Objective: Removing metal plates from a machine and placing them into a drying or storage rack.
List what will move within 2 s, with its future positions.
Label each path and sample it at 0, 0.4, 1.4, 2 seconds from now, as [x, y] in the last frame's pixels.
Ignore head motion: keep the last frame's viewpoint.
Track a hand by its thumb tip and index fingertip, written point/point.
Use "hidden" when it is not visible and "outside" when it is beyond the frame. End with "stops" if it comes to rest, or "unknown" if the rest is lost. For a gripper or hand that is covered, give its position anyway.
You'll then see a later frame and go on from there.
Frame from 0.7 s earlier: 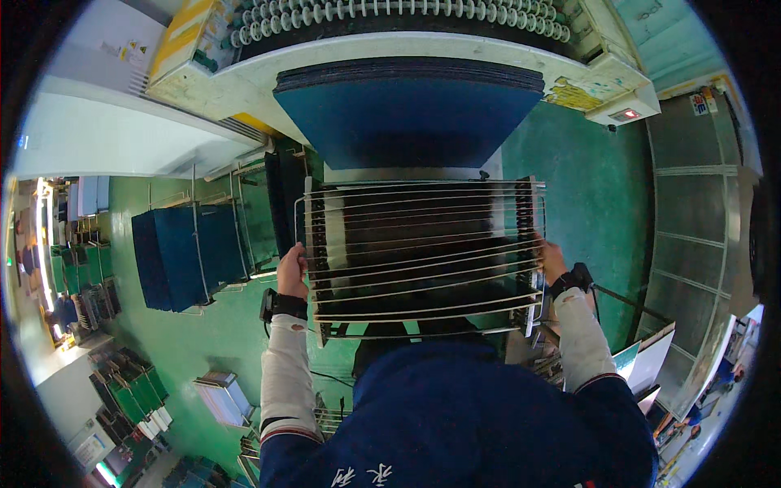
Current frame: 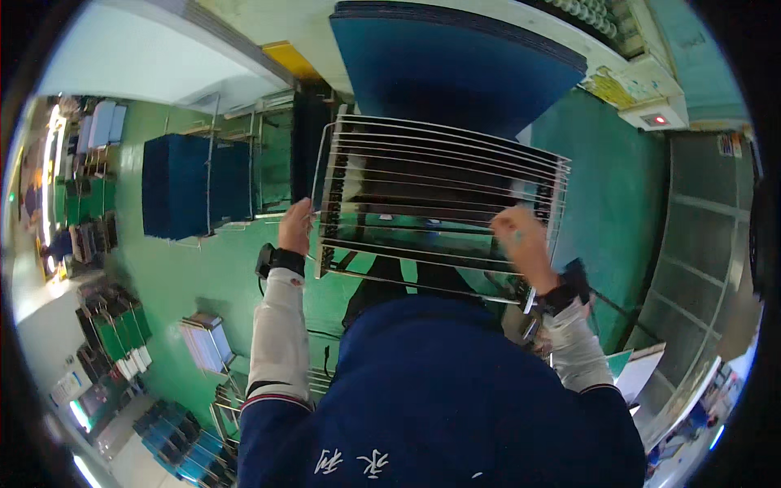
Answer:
glossy black plate with pale edges: hidden hidden [463, 226] [540, 56]
left hand: [303, 200]/[309, 201] [313, 254]/[311, 244] [285, 211]/[292, 208] [190, 178]/[205, 165]
right hand: [505, 227]/[505, 219] [446, 276]/[440, 257] [501, 266]/[501, 259] [649, 181]/[636, 174]

